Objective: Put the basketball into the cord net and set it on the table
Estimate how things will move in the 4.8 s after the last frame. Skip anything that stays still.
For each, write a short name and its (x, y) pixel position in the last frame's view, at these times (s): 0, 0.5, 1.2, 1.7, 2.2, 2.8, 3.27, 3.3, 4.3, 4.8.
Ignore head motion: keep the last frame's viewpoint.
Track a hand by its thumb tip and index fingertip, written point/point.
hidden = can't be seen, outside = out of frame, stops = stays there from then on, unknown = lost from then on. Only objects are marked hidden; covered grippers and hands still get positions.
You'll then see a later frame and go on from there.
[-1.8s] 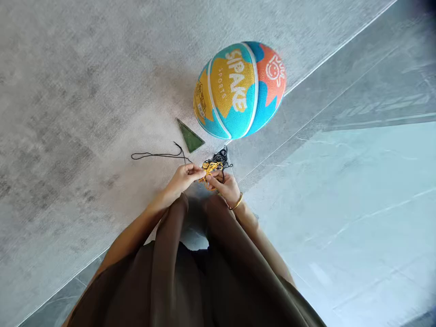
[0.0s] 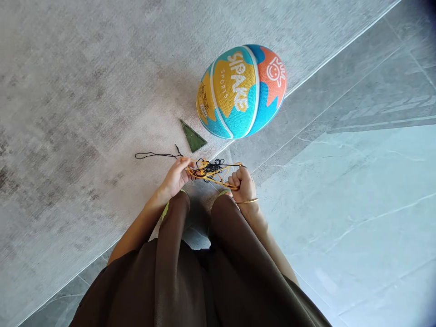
yellow and black cord net: (210, 170) (214, 164) (221, 162) (227, 168) (230, 175) (237, 135) (237, 107) (236, 108) (203, 161) (197, 160)
left hand: (193, 158)/(189, 163) (186, 160)/(180, 152) (206, 152)/(207, 157) (205, 184)/(225, 173) (217, 182)/(218, 188) (225, 91)/(221, 110) (222, 50)/(219, 64) (220, 49)/(218, 63) (172, 171)/(178, 171) (187, 155)/(186, 157)
right hand: (240, 163)/(242, 182) (259, 164)/(246, 162) (250, 160)/(231, 171) (250, 160)/(251, 155) (252, 176)/(247, 172) (317, 99)/(295, 117) (288, 73)/(287, 79) (286, 74)/(286, 81) (214, 196)/(209, 194) (204, 155)/(203, 157)

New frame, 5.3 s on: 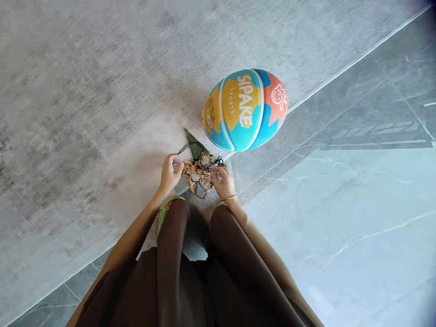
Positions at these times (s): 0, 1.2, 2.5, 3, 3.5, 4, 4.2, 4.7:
left hand: (181, 163)/(179, 160) (187, 174)/(193, 173) (178, 179)/(186, 179) (173, 174)/(179, 178) (176, 178)/(182, 176) (173, 178)/(178, 178) (173, 182)/(179, 182) (160, 173)/(166, 173)
right hand: (210, 172)/(210, 171) (210, 160)/(209, 163) (197, 173)/(195, 172) (209, 165)/(213, 166) (182, 170)/(187, 175) unknown

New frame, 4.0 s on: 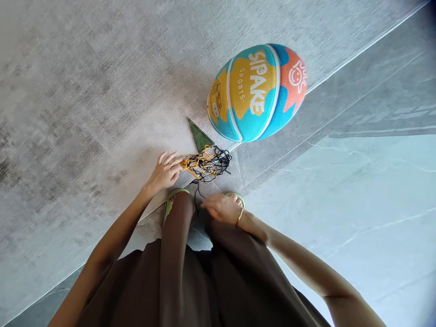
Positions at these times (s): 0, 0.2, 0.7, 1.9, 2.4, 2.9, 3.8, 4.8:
yellow and black cord net: (205, 163) (202, 162) (204, 162) (195, 155) (189, 150) (184, 156) (209, 153) (198, 154)
left hand: (177, 171)/(183, 172) (178, 175)/(184, 176) (164, 166)/(170, 167) (186, 158)/(182, 152) (166, 135)/(171, 143) (138, 133)/(147, 143) (208, 156)/(211, 153) (199, 162)/(200, 163)

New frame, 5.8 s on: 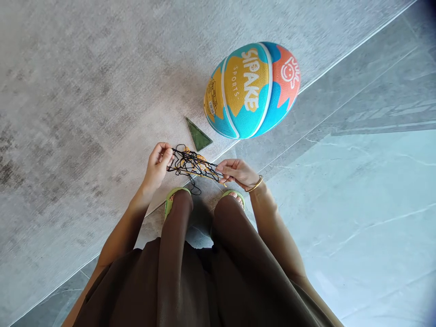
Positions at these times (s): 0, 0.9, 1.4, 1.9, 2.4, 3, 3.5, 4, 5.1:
yellow and black cord net: (191, 163) (195, 163) (196, 159) (200, 155) (197, 154) (195, 157) (195, 156) (195, 157) (195, 161)
left hand: (172, 149)/(171, 151) (190, 161)/(192, 161) (194, 155)/(190, 155) (193, 154)/(194, 158) (200, 162)/(199, 162) (198, 167)/(197, 167) (186, 167)/(192, 162) (194, 165)/(187, 172) (201, 174)/(199, 192)
right hand: (220, 167)/(219, 167) (199, 165)/(197, 159) (202, 159)/(200, 161) (211, 158)/(208, 157) (205, 164)/(205, 165) (202, 166)/(202, 167) (210, 161)/(211, 162) (198, 167)/(198, 169) (199, 173)/(200, 170)

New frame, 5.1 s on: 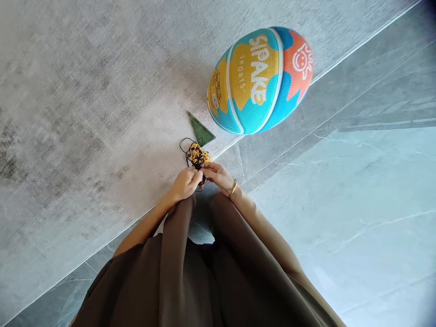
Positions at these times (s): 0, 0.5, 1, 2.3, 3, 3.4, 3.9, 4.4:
yellow and black cord net: (198, 157) (201, 157) (205, 159) (192, 138) (182, 140) (187, 144) (173, 146) (193, 144)
left hand: (203, 171)/(201, 189) (198, 171)/(207, 182) (203, 179)/(214, 189) (119, 111)/(141, 109) (132, 112)/(140, 124) (157, 138)/(154, 141) (191, 154)/(192, 150) (163, 149)/(168, 145)
right hand: (201, 170)/(202, 167) (215, 166)/(214, 163) (220, 158)/(225, 156) (242, 149)/(252, 153) (269, 143)/(266, 157) (251, 144)/(255, 151) (198, 151)/(197, 151) (227, 135)/(228, 140)

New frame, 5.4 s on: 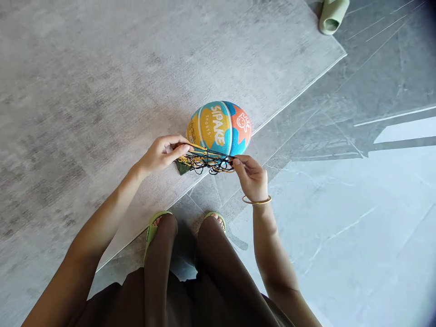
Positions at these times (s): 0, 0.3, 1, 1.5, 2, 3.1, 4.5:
yellow and black cord net: (208, 160) (221, 159) (225, 126) (234, 122) (239, 73) (239, 106) (240, 54)
left hand: (190, 147)/(192, 150) (200, 138)/(191, 147) (209, 87)/(198, 94) (226, 145)/(220, 141) outside (214, 77)/(213, 76) outside
right hand: (235, 161)/(233, 160) (271, 147)/(259, 154) (265, 105)/(258, 116) (243, 146)/(248, 146) (349, 26)/(341, 56) (321, 67)/(300, 87) (303, 22)/(286, 47)

